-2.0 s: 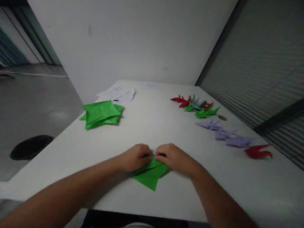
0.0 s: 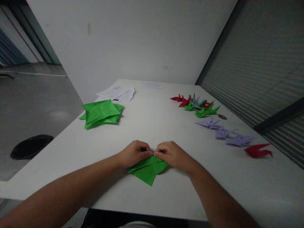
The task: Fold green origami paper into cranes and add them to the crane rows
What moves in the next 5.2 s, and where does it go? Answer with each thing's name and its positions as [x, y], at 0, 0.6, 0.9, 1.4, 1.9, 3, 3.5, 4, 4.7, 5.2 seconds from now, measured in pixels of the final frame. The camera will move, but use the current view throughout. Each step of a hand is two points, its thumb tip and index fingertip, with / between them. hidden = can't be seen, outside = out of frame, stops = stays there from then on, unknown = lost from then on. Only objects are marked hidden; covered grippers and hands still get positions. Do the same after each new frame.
partly folded green origami paper: [150, 168] [149, 167] [149, 166] [149, 163] [149, 161] [150, 158] [153, 153] [155, 148] [156, 145] [157, 143]
left hand: [153, 154]/[151, 158] [153, 153]/[150, 157] [152, 151]/[149, 155] [151, 149]/[148, 154] [151, 147]/[147, 151] [150, 145]/[147, 149] [150, 152]/[149, 139] [150, 152]/[146, 136] [150, 152]/[147, 147] [148, 148]/[144, 147]
right hand: [155, 154]/[159, 160] [155, 154]/[158, 159] [156, 152]/[160, 157] [157, 150]/[161, 154] [160, 146]/[163, 151] [164, 140]/[169, 147] [167, 136]/[171, 143] [170, 134]/[174, 140] [171, 132]/[174, 139] [172, 131]/[176, 138]

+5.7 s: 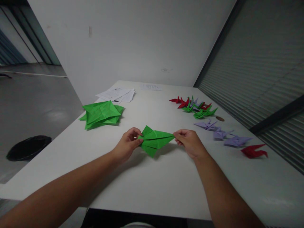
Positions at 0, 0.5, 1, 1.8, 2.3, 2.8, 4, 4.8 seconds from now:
partly folded green origami paper: [155, 140] [155, 139] [157, 134] [153, 149] [153, 150] [153, 151] [153, 151] [156, 145]
left hand: [145, 140]/[140, 137] [145, 140]/[139, 136] [147, 138]/[140, 132] [150, 142]/[146, 140] [152, 145]/[148, 142] [152, 145]/[146, 141] [153, 145]/[146, 140] [150, 146]/[152, 144]
right hand: [172, 133]/[174, 136] [173, 131]/[174, 136] [161, 135]/[159, 134] [156, 148]/[155, 147] [155, 148]/[157, 149] [154, 148]/[157, 150] [155, 147]/[158, 150] [157, 143]/[162, 146]

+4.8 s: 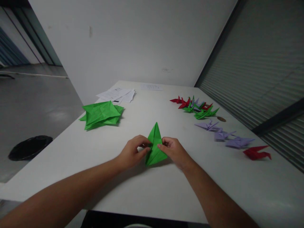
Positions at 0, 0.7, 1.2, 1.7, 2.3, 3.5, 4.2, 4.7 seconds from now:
left hand: [149, 148]/[151, 145] [149, 145]/[150, 139] [147, 143]/[143, 135] [146, 141]/[146, 135] [144, 136]/[146, 135] [151, 157]/[151, 140] [144, 145]/[145, 140] [147, 148]/[146, 142]
right hand: [156, 145]/[161, 148] [152, 154]/[149, 148] [160, 149]/[153, 144] [161, 154]/[153, 138] [156, 155]/[154, 140] [159, 145]/[158, 146] [159, 146]/[157, 146] [156, 145]/[159, 142]

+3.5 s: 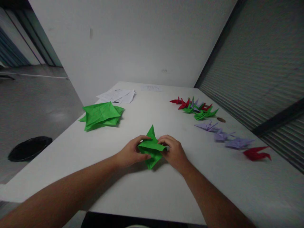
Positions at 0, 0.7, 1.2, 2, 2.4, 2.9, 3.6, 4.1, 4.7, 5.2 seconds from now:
partly folded green origami paper: [152, 148] [150, 147] [152, 147] [150, 153] [150, 155] [151, 158] [152, 158] [150, 154] stops
left hand: [151, 158]/[151, 141] [144, 146]/[145, 141] [146, 149]/[146, 143] [139, 151]/[149, 144] [142, 150]/[149, 143] [142, 153]/[147, 148] [144, 149]/[146, 142] [152, 186]/[151, 162] [153, 185]/[153, 159] [154, 186]/[153, 160]
right hand: [158, 146]/[158, 147] [158, 146]/[156, 146] [155, 145]/[159, 143] [158, 151]/[152, 149] [157, 150]/[151, 144] [157, 153]/[155, 152] [157, 153]/[155, 151] [155, 154]/[155, 150] [159, 151]/[158, 148] [158, 149]/[158, 147]

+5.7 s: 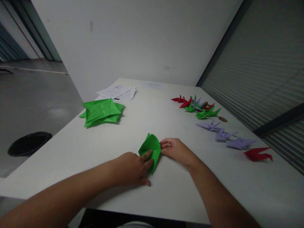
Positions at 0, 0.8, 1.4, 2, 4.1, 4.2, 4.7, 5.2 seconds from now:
left hand: [149, 186]/[152, 161] [138, 187]/[151, 169] [136, 188]/[151, 171] [136, 188]/[151, 170] [145, 193]/[155, 176] [145, 193]/[155, 176] [146, 189]/[154, 175] [145, 190]/[154, 177]
right hand: [160, 153]/[159, 146] [157, 157]/[154, 150] [158, 158]/[157, 151] [157, 158]/[155, 140] unknown

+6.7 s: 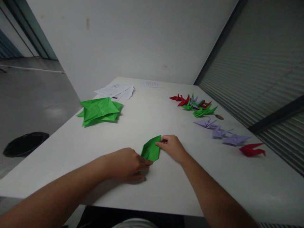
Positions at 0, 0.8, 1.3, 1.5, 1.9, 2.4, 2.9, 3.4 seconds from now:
right hand: [156, 143]/[160, 146] [156, 143]/[159, 146] [153, 149]/[159, 152] [153, 150]/[158, 153] [152, 153]/[156, 155] [154, 152]/[160, 151] [156, 151]/[163, 151] [157, 150]/[165, 149]

